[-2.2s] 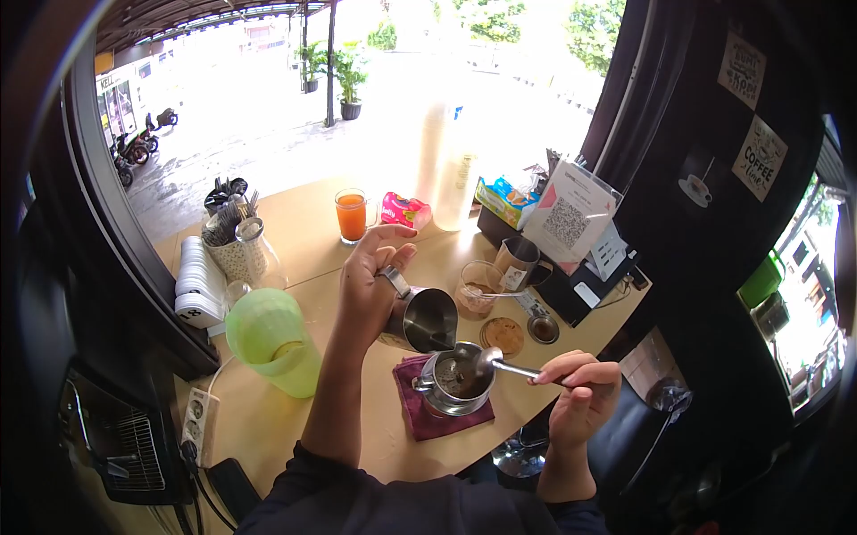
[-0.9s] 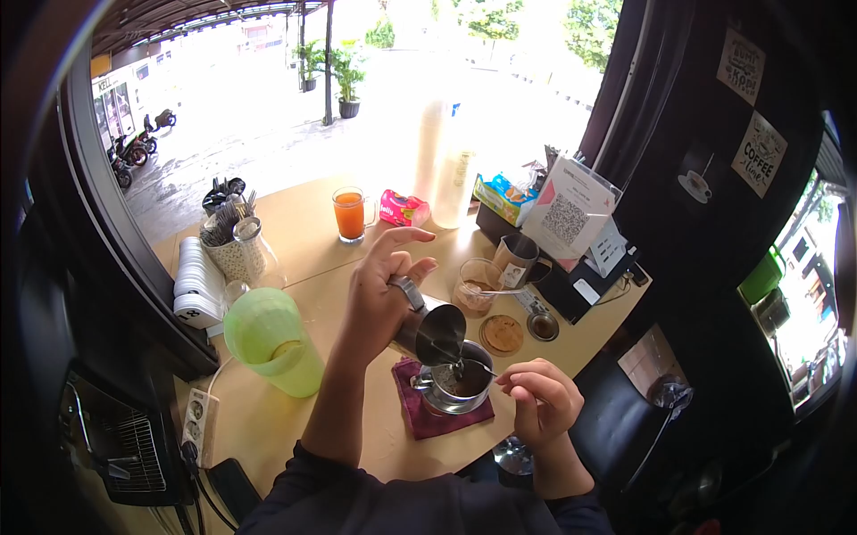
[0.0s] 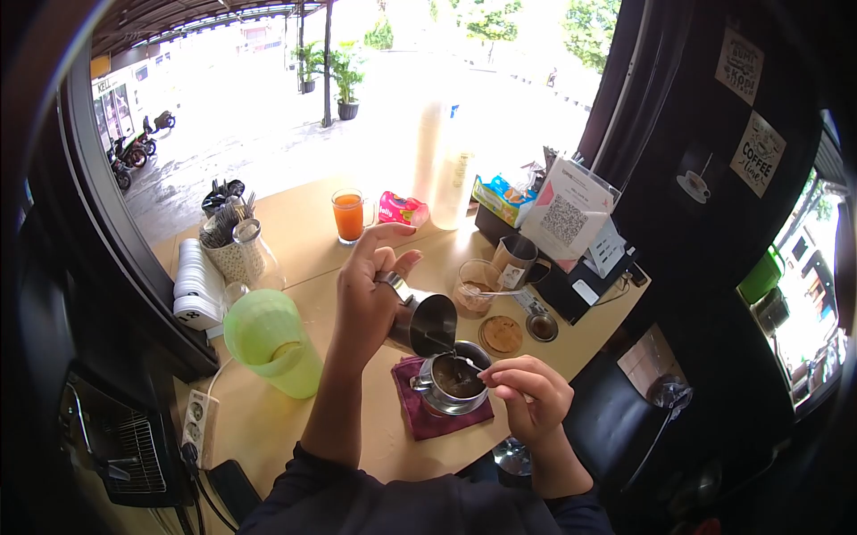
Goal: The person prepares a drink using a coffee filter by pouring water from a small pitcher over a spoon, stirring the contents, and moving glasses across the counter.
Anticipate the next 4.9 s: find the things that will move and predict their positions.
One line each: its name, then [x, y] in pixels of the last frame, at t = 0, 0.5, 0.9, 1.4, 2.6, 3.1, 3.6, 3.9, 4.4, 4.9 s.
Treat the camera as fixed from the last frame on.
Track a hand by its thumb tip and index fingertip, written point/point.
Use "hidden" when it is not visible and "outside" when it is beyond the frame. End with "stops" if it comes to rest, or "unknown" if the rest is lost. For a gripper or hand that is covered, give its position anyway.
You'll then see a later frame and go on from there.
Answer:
small steel pitcher: [424, 322] [421, 321] [425, 322] [425, 324] [425, 332] [422, 336] [424, 340] [424, 342] [421, 328] [408, 305]
metal spoon: [478, 369] [485, 359] [492, 368] [491, 370] [493, 379] [491, 372] [485, 389] [485, 386] [510, 393] [502, 396]
left hand: [413, 257]/[410, 236] [411, 254]/[409, 235] [417, 258]/[413, 234] [412, 256]/[412, 233] [418, 259]/[413, 236] [418, 260]/[413, 237] [420, 264]/[416, 238] [417, 267]/[417, 238] [403, 244]/[403, 235] [394, 246]/[400, 254]
right hand: [487, 386]/[501, 372] [521, 369]/[516, 362] [513, 375]/[514, 369] [518, 377]/[515, 370] [537, 374]/[520, 368] [517, 373]/[513, 366] [522, 383]/[513, 375] [523, 378]/[511, 373] [541, 376]/[526, 369] [543, 374]/[523, 369]

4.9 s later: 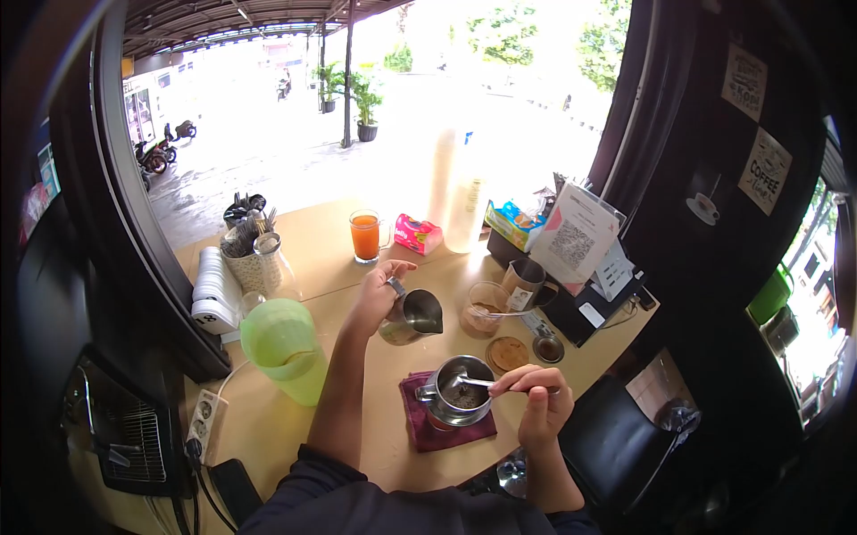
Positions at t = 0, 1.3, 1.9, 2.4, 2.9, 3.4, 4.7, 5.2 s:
metal spoon: [486, 384] [502, 374] [527, 382] [512, 398] [508, 405] stops
long metal spoon: [508, 314] [508, 314] [508, 314] [508, 314] [508, 314] [504, 310] [519, 313] [526, 313]
left hand: [407, 265]/[412, 273] [393, 307]/[400, 299] [400, 281]/[396, 257] [423, 386]/[472, 327] [433, 401]/[483, 356] stops
right hand: [540, 385]/[522, 382] [576, 374]/[549, 371] [571, 388]/[562, 383] [519, 395]/[525, 394] [527, 371]/[535, 368] [507, 304]/[507, 305] [541, 306]/[533, 312] [554, 310]/[543, 314]

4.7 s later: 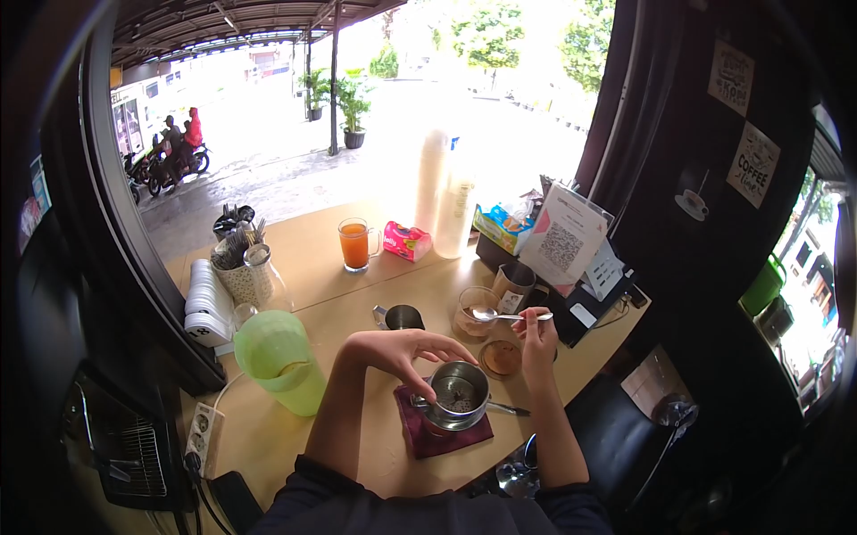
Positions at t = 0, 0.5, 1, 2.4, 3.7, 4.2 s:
long metal spoon: [510, 317] [517, 317] [534, 354] [502, 394] [496, 311] [511, 309]
right hand: [532, 309]/[524, 315] [545, 312]/[534, 316] [584, 340]/[570, 346] [510, 404]/[513, 402] [503, 299]/[502, 305] [535, 297]/[527, 301]

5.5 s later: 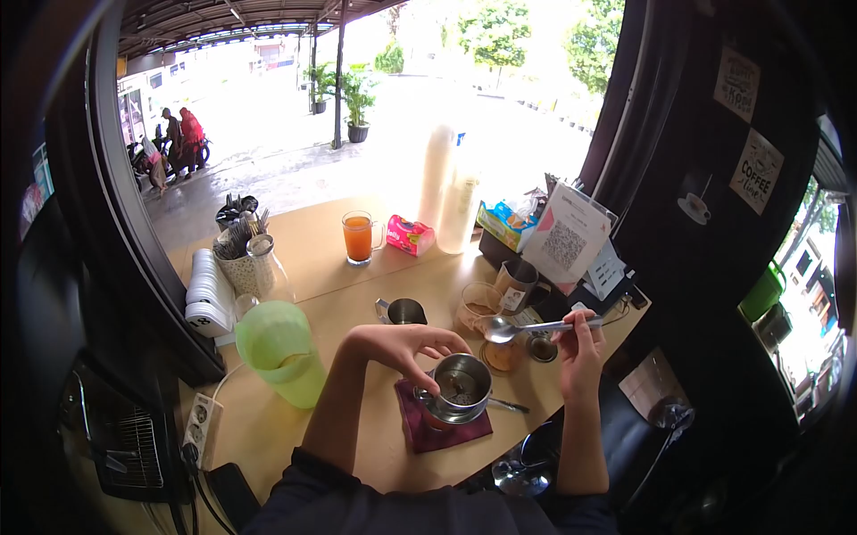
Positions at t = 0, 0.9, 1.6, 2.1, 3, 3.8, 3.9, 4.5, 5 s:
metal spoon: [503, 404] [503, 404] [503, 404] [503, 404] [503, 404] [503, 404] [507, 412] [512, 408] [537, 380]
long metal spoon: [538, 328] [511, 391] [513, 376] [493, 392] [516, 307] [507, 314] stops
left hand: [435, 396]/[467, 356] [436, 396]/[471, 356] [435, 397]/[471, 356] [435, 397]/[471, 357] [424, 286]/[416, 289] [391, 298]/[378, 297] [399, 323]/[370, 308] [429, 347]/[380, 309] [428, 347]/[391, 302]
right hand: [581, 314]/[571, 318] [534, 384]/[530, 382] [531, 383]/[532, 380] [504, 417]/[506, 409] [539, 301]/[532, 304] [519, 383]/[523, 375] [505, 406]/[514, 393] [507, 405]/[516, 401] [536, 392]/[539, 390]

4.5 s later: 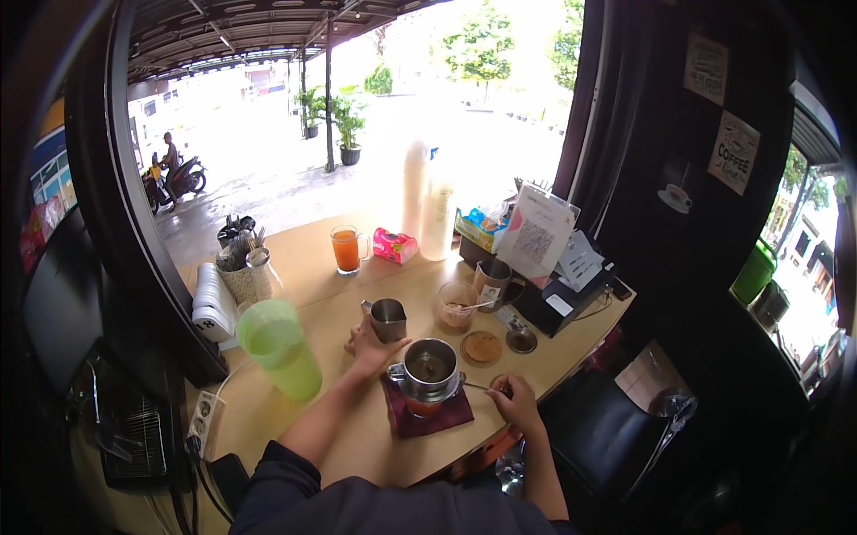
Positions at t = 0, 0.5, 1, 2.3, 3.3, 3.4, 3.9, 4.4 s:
small steel pitcher: [387, 321] [389, 317] [389, 286] [403, 301] stops
metal spoon: [482, 388] [501, 359] [520, 349] [425, 334] [420, 337] [417, 336] [418, 339] [424, 347]
left hand: [411, 343]/[366, 310] [409, 341]/[374, 302] [407, 321]/[390, 269] [405, 333]/[403, 280] [404, 333]/[404, 287] stops
right hand: [487, 394]/[496, 390] [514, 380]/[516, 377] [554, 367]/[550, 364] [471, 383]/[475, 372] [469, 380]/[472, 373] [467, 381]/[471, 374] [473, 377]/[476, 374] [476, 378]/[478, 376]

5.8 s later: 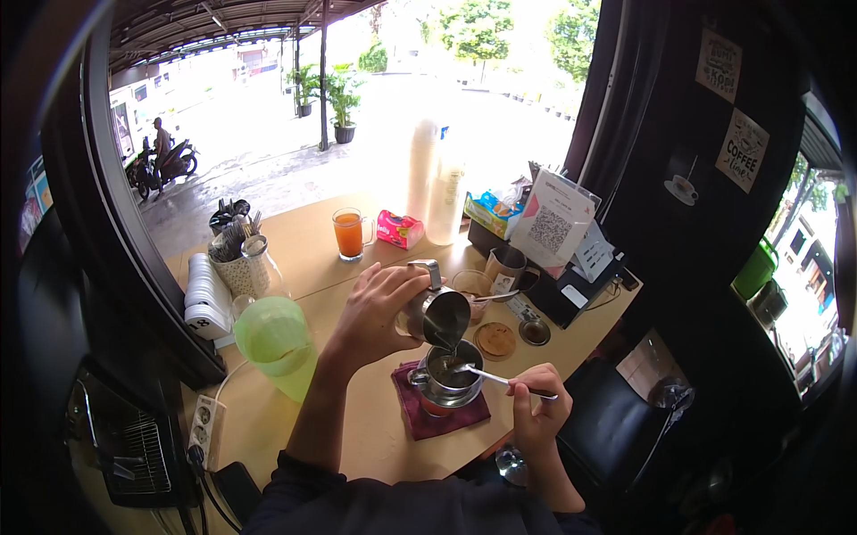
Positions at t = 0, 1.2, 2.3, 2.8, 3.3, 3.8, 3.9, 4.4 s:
metal spoon: [494, 377] [488, 371] [485, 375] [481, 379] [478, 383] [487, 374] [484, 375] [477, 372]
right hand: [512, 381]/[514, 384] [507, 381]/[509, 382] [493, 385]/[497, 380] [486, 394]/[492, 383] [486, 396]/[492, 385] [487, 393]/[497, 382] [491, 393]/[501, 383] [487, 389]/[494, 384]

